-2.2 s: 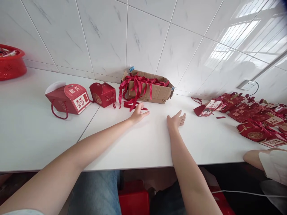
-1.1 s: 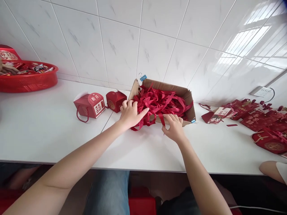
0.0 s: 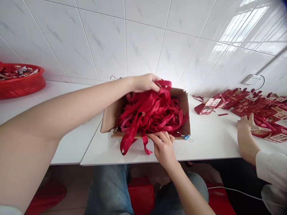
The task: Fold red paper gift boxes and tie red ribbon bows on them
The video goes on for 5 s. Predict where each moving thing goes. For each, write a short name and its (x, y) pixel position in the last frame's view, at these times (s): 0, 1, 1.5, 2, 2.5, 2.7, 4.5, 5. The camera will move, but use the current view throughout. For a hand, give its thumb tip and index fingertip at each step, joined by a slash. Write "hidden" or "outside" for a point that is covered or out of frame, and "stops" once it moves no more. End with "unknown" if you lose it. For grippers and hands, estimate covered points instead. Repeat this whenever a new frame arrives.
cardboard box of ribbons: (148, 115) (147, 123) (146, 123) (146, 124) (146, 124) (148, 123) (157, 122) (157, 123)
bunch of red ribbons: (148, 109) (141, 120) (157, 123) (150, 119) (155, 119) (155, 119) (147, 118) (159, 119)
left hand: (159, 96)/(162, 93) (120, 140)/(114, 148) unknown
right hand: (156, 140)/(148, 135) (152, 121)/(136, 121) (179, 109)/(174, 111) (154, 137)/(153, 127) (160, 148)/(155, 131) (162, 142)/(156, 132) (169, 143)/(168, 146) (168, 143)/(168, 146)

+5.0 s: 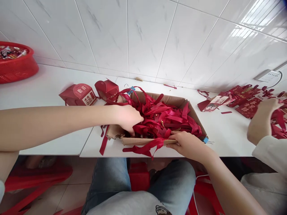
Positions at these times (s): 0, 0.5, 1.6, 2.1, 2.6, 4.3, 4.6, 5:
cardboard box of ribbons: (158, 121) (158, 120) (158, 120) (158, 121) (157, 121) (168, 116) stops
bunch of red ribbons: (159, 118) (159, 118) (159, 118) (159, 118) (159, 118) (159, 118) (155, 110) (157, 95)
right hand: (167, 143)/(167, 145) (168, 142)/(166, 146) (169, 143)/(166, 146) (168, 143)/(167, 145) (169, 143)/(167, 144) (182, 136)/(178, 134) stops

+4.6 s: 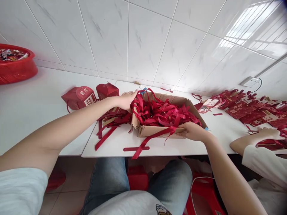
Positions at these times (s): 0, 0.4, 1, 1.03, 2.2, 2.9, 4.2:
cardboard box of ribbons: (166, 116) (167, 117) (167, 118) (167, 118) (163, 111) (163, 112) (145, 85)
bunch of red ribbons: (155, 110) (157, 94) (159, 73) (162, 70) (145, 77) stops
single red paper strip: (136, 149) (136, 149) (136, 149) (136, 149) (141, 148) (102, 138) hidden
single red satin ribbon: (152, 137) (152, 137) (152, 137) (152, 137) (152, 137) (140, 123) (144, 90)
right hand: (178, 134)/(177, 135) (179, 134)/(176, 135) (179, 133)/(178, 135) (179, 133)/(179, 135) (172, 125)/(171, 123) (170, 122)/(169, 121) (147, 105)/(148, 97)

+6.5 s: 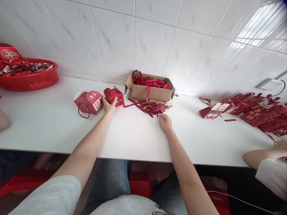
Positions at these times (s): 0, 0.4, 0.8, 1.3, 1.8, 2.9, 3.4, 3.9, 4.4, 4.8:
small red gift box: (114, 97) (118, 101) (132, 123) (144, 128) (144, 128) (144, 128) (145, 128) (145, 134) (145, 135) (147, 136)
single red satin ribbon: (148, 94) (148, 94) (148, 94) (148, 94) (148, 94) (160, 149) (163, 146) (163, 145) (160, 147) (159, 149)
left hand: (117, 98)/(107, 94) (115, 100)/(114, 101) (124, 124)/(126, 120) (130, 143)/(133, 135) (147, 102)/(147, 102) (157, 179)/(170, 171) (144, 130)/(137, 119) (137, 129)/(141, 122) (137, 131)/(142, 123) (139, 131)/(144, 124)
right hand: (160, 117)/(158, 117) (162, 117)/(160, 117) (158, 119)/(156, 116) (156, 118)/(156, 114) (159, 116)/(157, 115) (161, 176)/(161, 160) (172, 154)/(169, 161) (161, 134)/(164, 145) (159, 136)/(162, 148) (155, 136)/(156, 143)

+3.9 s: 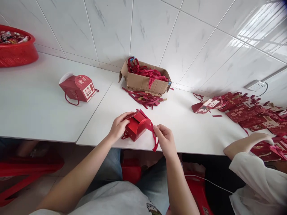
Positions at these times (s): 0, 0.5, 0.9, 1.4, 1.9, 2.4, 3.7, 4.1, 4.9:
small red gift box: (137, 125) (138, 126) (139, 127) (139, 127) (140, 129) (139, 131) stops
single red satin ribbon: (155, 136) (151, 137) (150, 140) (151, 141) (150, 143) (150, 143) (148, 145) (147, 146) (147, 144)
left hand: (130, 120)/(134, 113) (130, 122)/(135, 115) (131, 122)/(137, 116) (131, 123)/(137, 116) (132, 123)/(138, 117) stops
right hand: (154, 126)/(155, 136) (152, 128)/(153, 138) (147, 127)/(149, 134) (147, 130)/(152, 138) (146, 128)/(148, 124) (145, 129)/(141, 124) (143, 132)/(139, 125) (143, 132)/(138, 129) (139, 123)/(142, 119)

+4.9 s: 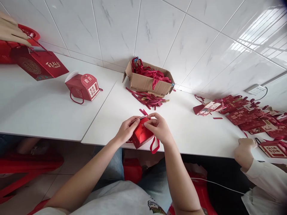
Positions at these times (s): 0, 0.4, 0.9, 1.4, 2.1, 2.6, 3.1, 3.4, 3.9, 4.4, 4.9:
small red gift box: (142, 133) (141, 134) (140, 134) (141, 133) (141, 126) (140, 127) (141, 128) (140, 127) (138, 128) (138, 130) (139, 131)
single red satin ribbon: (154, 144) (153, 143) (152, 142) (142, 97) (140, 136) (140, 136) (140, 136) (140, 136) (132, 133) (120, 122) (137, 110)
left hand: (140, 120)/(144, 118) (137, 119)/(144, 120) (143, 118)/(143, 121) (140, 58)/(139, 62) (134, 127)/(129, 129) unknown
right hand: (144, 123)/(147, 119) (143, 120)/(149, 120) (142, 121)/(146, 120) (154, 119)/(150, 118) (146, 123)/(151, 120) (151, 126)/(154, 123) (153, 124)/(151, 123) (149, 126)/(148, 123) (150, 116)/(147, 122) (163, 112)/(161, 112) (162, 107)/(162, 102)

